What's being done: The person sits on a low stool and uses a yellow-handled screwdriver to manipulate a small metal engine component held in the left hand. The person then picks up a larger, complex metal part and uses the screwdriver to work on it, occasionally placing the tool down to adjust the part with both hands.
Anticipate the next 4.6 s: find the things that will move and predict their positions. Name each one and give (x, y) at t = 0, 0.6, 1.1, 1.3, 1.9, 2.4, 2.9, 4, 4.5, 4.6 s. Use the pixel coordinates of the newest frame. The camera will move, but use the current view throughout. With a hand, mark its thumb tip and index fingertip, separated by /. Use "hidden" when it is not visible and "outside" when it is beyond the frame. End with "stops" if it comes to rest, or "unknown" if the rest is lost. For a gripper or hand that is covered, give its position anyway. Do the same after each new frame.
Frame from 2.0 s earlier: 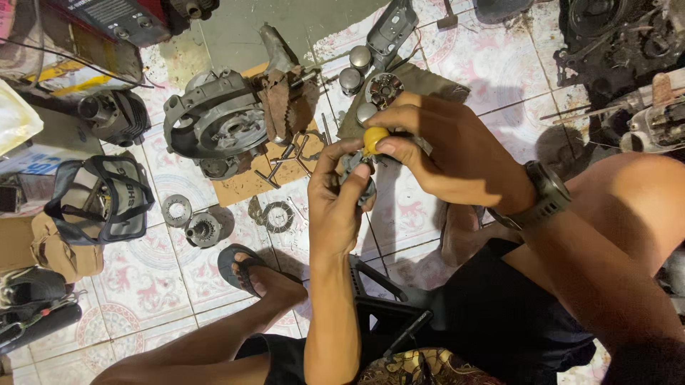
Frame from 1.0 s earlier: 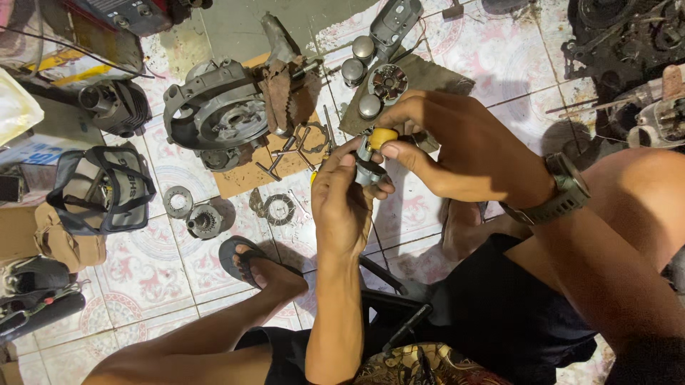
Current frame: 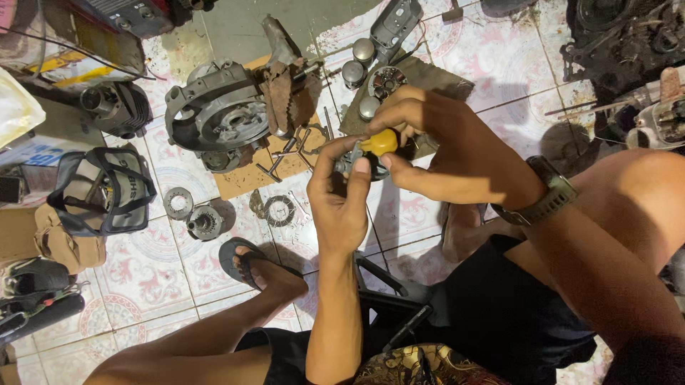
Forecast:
small grey carburetor cover with yellow float: (364, 158) (366, 156) (366, 162) (365, 154) (359, 160) (357, 161) (353, 162) (350, 181) (335, 180) (337, 180)
left hand: (361, 159)/(361, 143) (370, 160)/(362, 145) (373, 168)/(358, 151) (363, 161)/(351, 146) (357, 153)/(352, 146) (354, 149)/(352, 145) (349, 149)/(347, 145) (332, 162)/(351, 172) (316, 157)/(337, 163) (318, 156)/(339, 161)
right hand: (388, 161)/(371, 128) (399, 159)/(383, 133) (395, 168)/(386, 124) (392, 149)/(389, 114) (383, 150)/(378, 121) (382, 156)/(389, 138) (385, 153)/(378, 139) (383, 138)/(371, 134) (365, 182)/(371, 164) (362, 204)/(363, 170)

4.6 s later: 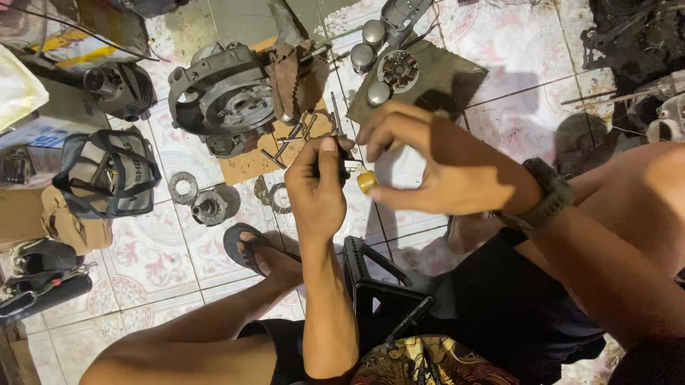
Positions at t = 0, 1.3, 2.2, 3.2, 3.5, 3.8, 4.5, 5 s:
small grey carburetor cover with yellow float: (346, 168) (342, 163) (337, 165) (347, 152) (352, 151) (357, 147) (351, 151) (357, 157)
left hand: (327, 142)/(348, 148) (323, 144)/(346, 151) (319, 142)/(343, 148) (355, 155)/(347, 140) (359, 157)/(341, 139) (363, 156)/(343, 117) (365, 161)/(342, 127) (370, 162)/(354, 128)
right hand: (371, 194)/(373, 158) (367, 192)/(360, 157) (362, 180)/(358, 152) (379, 137)/(366, 117) (384, 149)/(378, 113) (392, 144)/(379, 112) (379, 153)/(372, 137) (377, 155)/(382, 142)

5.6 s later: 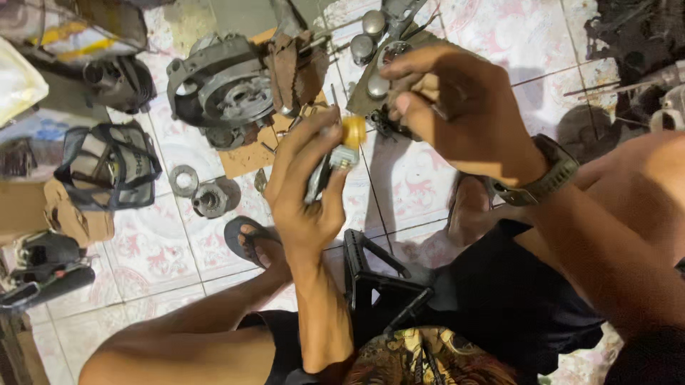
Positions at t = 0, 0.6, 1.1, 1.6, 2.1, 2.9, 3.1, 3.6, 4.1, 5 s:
small grey carburetor cover with yellow float: (337, 160) (341, 162) (272, 155) (227, 173) (217, 168) (262, 189) (264, 196) (270, 201) (280, 197) (293, 194)
yellow and grey utility knife: (322, 172) (322, 172) (322, 172) (324, 166) (326, 172) (356, 76) (337, 93) (335, 103) (319, 117) (318, 91)
left hand: (341, 160)/(338, 129) (339, 159)/(344, 136) (285, 148)/(271, 127) (237, 170)/(222, 147) (227, 166)/(215, 145) (267, 191)/(255, 164) (276, 197)/(265, 172) (283, 201)/(272, 174) (292, 203)/(274, 161) (308, 199)/(291, 173)
right hand: (400, 102)/(393, 74) (401, 113)/(379, 116) (365, 130)/(356, 125) (323, 178)/(340, 175) (322, 196)/(337, 191) (339, 145)/(324, 131) (327, 155)/(312, 137) (324, 168)/(307, 151) (317, 173)/(302, 159) (318, 145)/(310, 142)

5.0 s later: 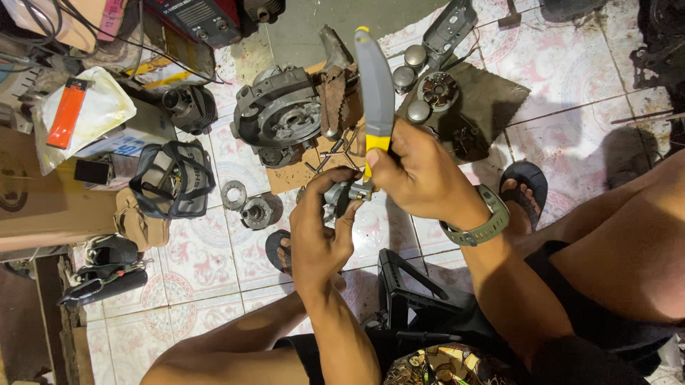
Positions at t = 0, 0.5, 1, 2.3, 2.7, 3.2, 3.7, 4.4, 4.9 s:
small grey carburetor cover with yellow float: (345, 196) (341, 174) (339, 173) (345, 181) (346, 179) (338, 183) (340, 184) (336, 145) (298, 166)
yellow and grey utility knife: (376, 105) (439, 71) (417, 184) hidden hidden hidden (397, 213) stops
left hand: (357, 201)/(344, 177) (346, 179)/(333, 157) (351, 176)/(336, 155) (356, 171)/(343, 158) (358, 168)/(348, 155) (355, 173)/(341, 163) (355, 171)/(343, 163) (364, 129)/(344, 107) (311, 172)/(299, 144)
right hand: (371, 152)/(363, 150) (421, 101)/(412, 107) (409, 202)/(422, 201) (362, 169)/(368, 165) (367, 169)/(375, 168) (359, 174)/(364, 171) (364, 174)/(369, 172) (369, 133)/(383, 118) (335, 156)/(345, 141)

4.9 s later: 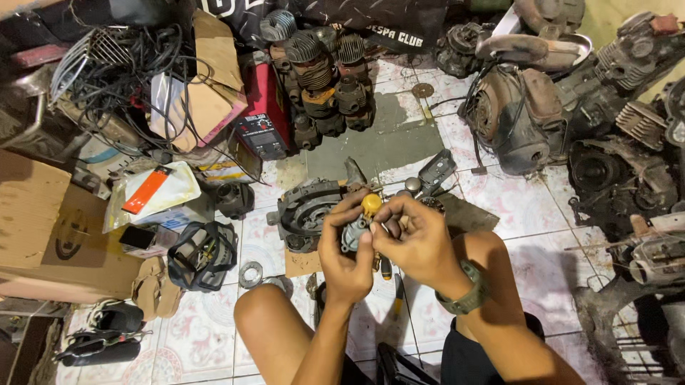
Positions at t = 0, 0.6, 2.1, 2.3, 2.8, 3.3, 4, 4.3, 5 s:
small grey carburetor cover with yellow float: (358, 227) (373, 253) (378, 260) stops
left hand: (368, 226)/(363, 215) (367, 245)/(373, 224) (369, 249)/(373, 232) (368, 249)/(373, 233) (371, 248)/(374, 230) (369, 247)/(373, 230) (367, 243)/(371, 229) (367, 245)/(370, 231) (371, 248)/(373, 234)
right hand: (373, 227)/(379, 219) (375, 252)/(382, 248) (385, 259)/(386, 251) (385, 255)/(388, 253) (385, 260)/(388, 254) (408, 242)/(397, 227) (404, 238)/(402, 220) (392, 238)/(397, 227) (389, 249)/(397, 243)

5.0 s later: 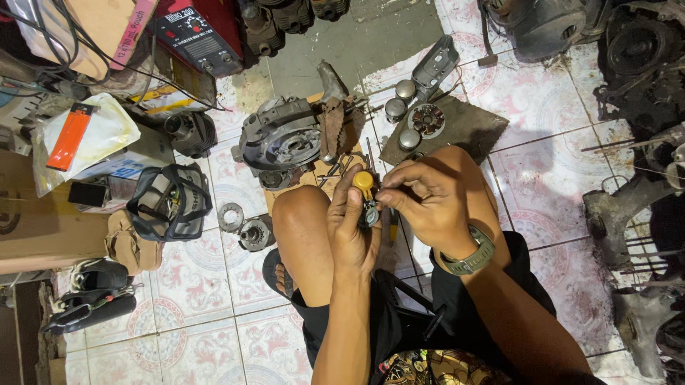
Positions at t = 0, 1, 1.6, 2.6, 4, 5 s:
left hand: (356, 191)/(358, 170) (357, 188)/(354, 168) (361, 186)/(370, 171) (364, 191)/(364, 170) (357, 186)/(358, 176) (355, 195)/(358, 185)
right hand: (380, 195)/(392, 187) (379, 189)/(374, 189) (384, 191)/(371, 169) (392, 182)/(392, 166) (379, 191)/(372, 185) (370, 206)/(375, 198)

